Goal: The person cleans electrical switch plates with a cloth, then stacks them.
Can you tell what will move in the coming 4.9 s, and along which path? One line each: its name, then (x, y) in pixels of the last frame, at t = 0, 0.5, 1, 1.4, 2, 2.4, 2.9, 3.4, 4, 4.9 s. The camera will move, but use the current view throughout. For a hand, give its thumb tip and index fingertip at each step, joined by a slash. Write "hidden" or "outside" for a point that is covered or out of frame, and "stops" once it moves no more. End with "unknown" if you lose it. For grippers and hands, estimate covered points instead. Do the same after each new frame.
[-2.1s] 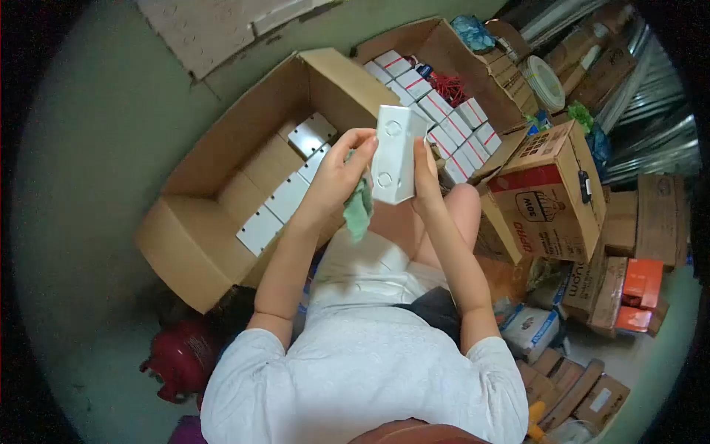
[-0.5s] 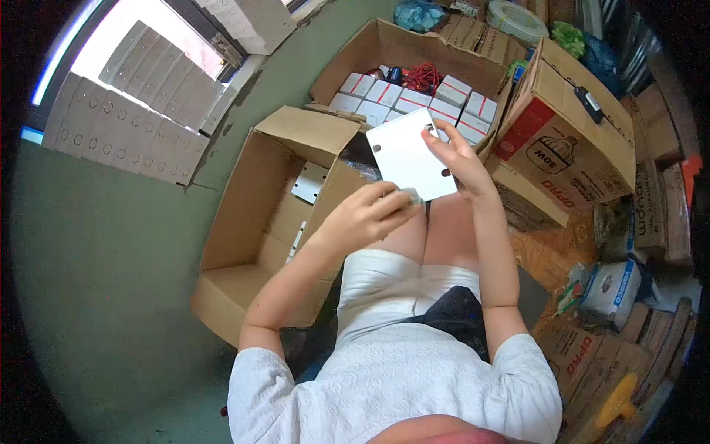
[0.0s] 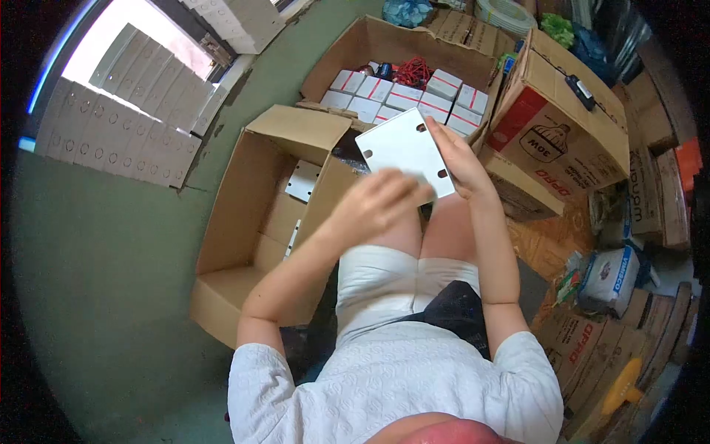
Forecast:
white square electrical box: (404, 155) (400, 177) (406, 160) (409, 158) (397, 144) (406, 172) (412, 190) (370, 178) (398, 173) (377, 161)
green cleaning cloth: (418, 183) (381, 137) (376, 165) (377, 157) (378, 147) (379, 140) (391, 158) (403, 176) (366, 166) (403, 176)
left hand: (400, 202)/(423, 183) (380, 160)/(391, 142) (385, 149)/(391, 129) (389, 157)/(395, 139) (411, 198)/(421, 186) (381, 148)/(381, 129) (380, 156)/(378, 153) (407, 181)/(403, 165) (376, 167)/(370, 155) (394, 183)/(394, 165)
right hand: (431, 117)/(413, 125) (408, 134)/(395, 136) (408, 128)/(394, 126) (432, 107)/(393, 123) (426, 108)/(390, 127) (393, 132)/(387, 141) (391, 156)/(392, 171) (419, 155)/(407, 180) (434, 154)/(415, 179) (397, 193)/(403, 173)

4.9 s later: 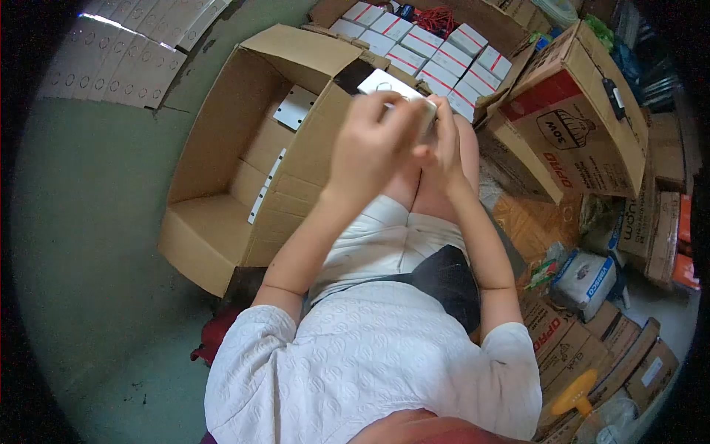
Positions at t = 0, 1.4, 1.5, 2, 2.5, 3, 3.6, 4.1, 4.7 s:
white square electrical box: (394, 95) (484, 130) (472, 129) (492, 136) (470, 121) (414, 164) (355, 171) (360, 123) (280, 40)
green cleaning cloth: (424, 120) (496, 123) (500, 105) (524, 101) (519, 176) (416, 146) (304, 137) (328, 114) (264, 90)
left hand: (411, 125)/(416, 104) (499, 136)/(511, 111) (504, 118)/(514, 95) (520, 130)/(536, 120) (504, 186)/(525, 179) (417, 151)/(433, 127) (320, 149)/(305, 121) (340, 127)/(331, 104) (260, 77)/(259, 74)
right hand: (414, 138)/(420, 116) (520, 117)/(491, 105) (506, 123)/(484, 108) (515, 146)/(505, 134) (502, 138)/(491, 129) (440, 101)/(421, 79) (352, 90)/(330, 89) (365, 61)/(341, 77) (261, 10)/outside

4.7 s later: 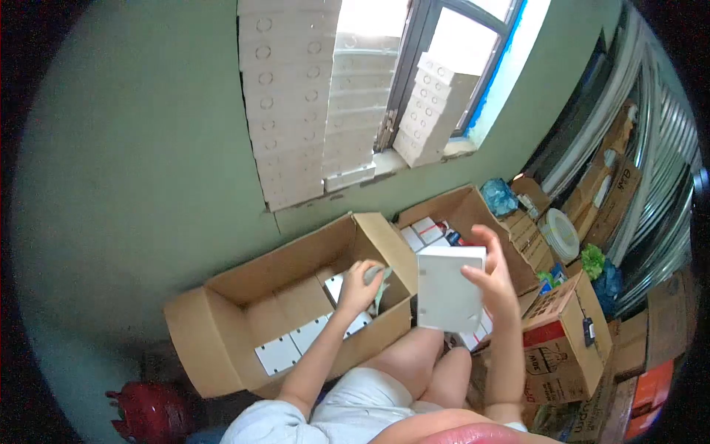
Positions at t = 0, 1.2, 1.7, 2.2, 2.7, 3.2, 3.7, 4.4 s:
white square electrical box: (450, 289) (364, 41) stops
white square electrical box: (309, 334) (309, 334) (309, 334) (316, 333) (329, 311) (457, 345) (472, 353) (484, 359)
green cleaning cloth: (377, 284) (371, 348) (352, 332) (308, 331) (341, 336) (413, 341) (466, 358) (482, 371)
left hand: (382, 273)/(379, 268) (377, 349)/(380, 338) (355, 322)/(357, 317) (321, 331)/(311, 327) (326, 313)/(312, 298) (426, 335)/(410, 303) (476, 353)/(481, 347) (462, 383)/(479, 382)
right hand: (463, 270)/(476, 229) (386, 16)/(390, 19) (378, 37)/(410, 27) (447, 360)/(446, 347) (440, 363)/(436, 356) (478, 329)/(459, 325) (479, 334)/(460, 330) (487, 341)/(468, 343)

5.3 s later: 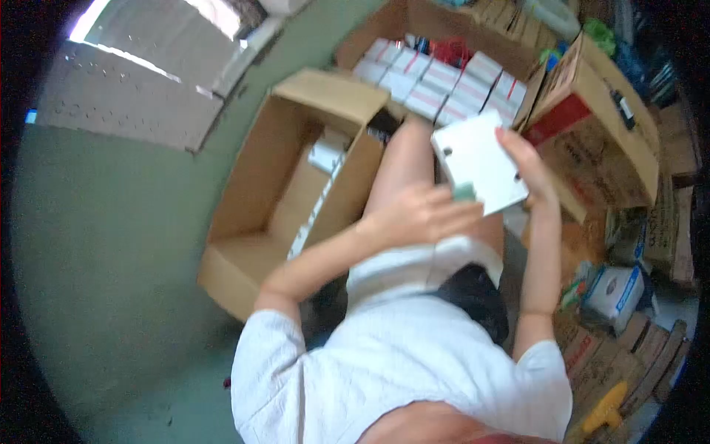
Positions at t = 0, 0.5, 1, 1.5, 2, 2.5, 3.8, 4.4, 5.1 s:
white square electrical box: (479, 162) (473, 176) (469, 180) (454, 177) (444, 176) (445, 191) (454, 183) (450, 165) (446, 162)
green cleaning cloth: (463, 194) (428, 139) (450, 165) (456, 174) (469, 202) (452, 165) hidden (454, 159) (411, 155)
left hand: (444, 220)/(471, 212) (430, 172)/(452, 152) (448, 177)/(454, 157) (449, 201)/(464, 188) (467, 230)/(482, 226) (456, 186)/(462, 177) (445, 161)/(449, 150) (468, 187)/(476, 181) (433, 143)/(429, 139)
right hand: (496, 133)/(484, 139) (483, 143)/(473, 147) (479, 142)/(468, 147) (476, 139)/(456, 155) (466, 142)/(448, 158) (457, 151)/(440, 164) (475, 140)/(438, 167) (486, 136)/(451, 156) (459, 176)/(473, 185)

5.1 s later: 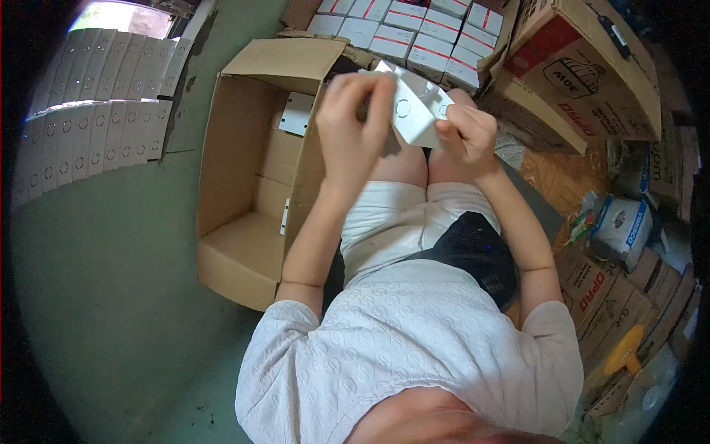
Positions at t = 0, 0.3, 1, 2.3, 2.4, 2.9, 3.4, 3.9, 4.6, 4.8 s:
white square electrical box: (414, 105) (411, 113) (434, 115) (433, 123) (432, 130) (428, 117) (439, 103) (438, 89) (425, 91) (423, 82)
green cleaning cloth: (366, 105) (349, 105) (381, 98) (390, 56) (390, 54) (402, 88) (417, 90) (412, 74) (399, 73) (423, 111)
left hand: (390, 87)/(384, 82) (372, 84)/(367, 80) (394, 90)/(396, 77) (413, 78)/(414, 65) (406, 71)/(405, 58) (422, 103)/(426, 89) (430, 120)/(436, 106) (438, 107)/(442, 96) (422, 109)/(422, 97) (433, 153)/(452, 138)
right hand: (430, 120)/(452, 127) (425, 136)/(455, 136) (466, 71)/(429, 79) (453, 84)/(422, 95) (453, 84)/(421, 96) (449, 89)/(415, 96) (460, 96)/(430, 91) (464, 94)/(447, 85) (455, 91)/(417, 88) (465, 87)/(420, 82)

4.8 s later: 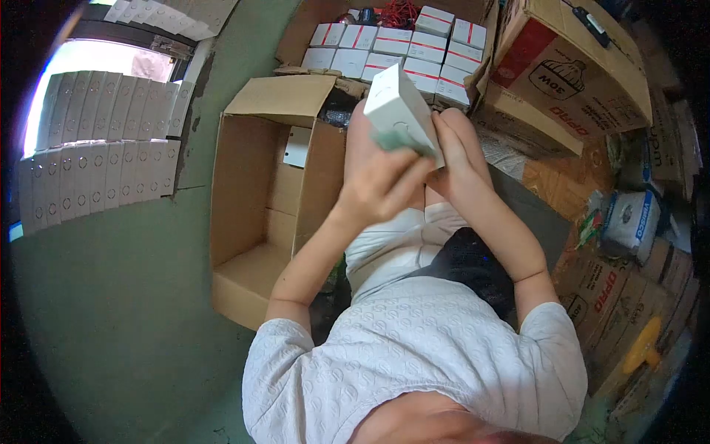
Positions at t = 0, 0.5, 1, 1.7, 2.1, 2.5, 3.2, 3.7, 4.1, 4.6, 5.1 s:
white square electrical box: (402, 111) (403, 105) (407, 118) (388, 95) (398, 97) (397, 94) (380, 101) outside hidden hidden hidden
green cleaning cloth: (399, 140) (401, 133) (386, 108) (346, 71) (369, 98) (398, 106) (348, 124) (294, 207) (291, 200) (282, 195) (284, 194)
left hand: (413, 178)/(427, 162) (405, 163)/(428, 151) (403, 140)/(409, 116) (353, 91)/(353, 68) (385, 125)/(388, 99) (398, 137)/(414, 120) (364, 147)/(378, 126) (282, 201)/(280, 192) stops
right hand: (440, 110)/(400, 111) (437, 108)/(402, 107) (442, 111)/(404, 107) (433, 99)/(419, 102) (429, 98)/(403, 101) (423, 107)/(401, 108) (417, 93)/(414, 86) outside unknown

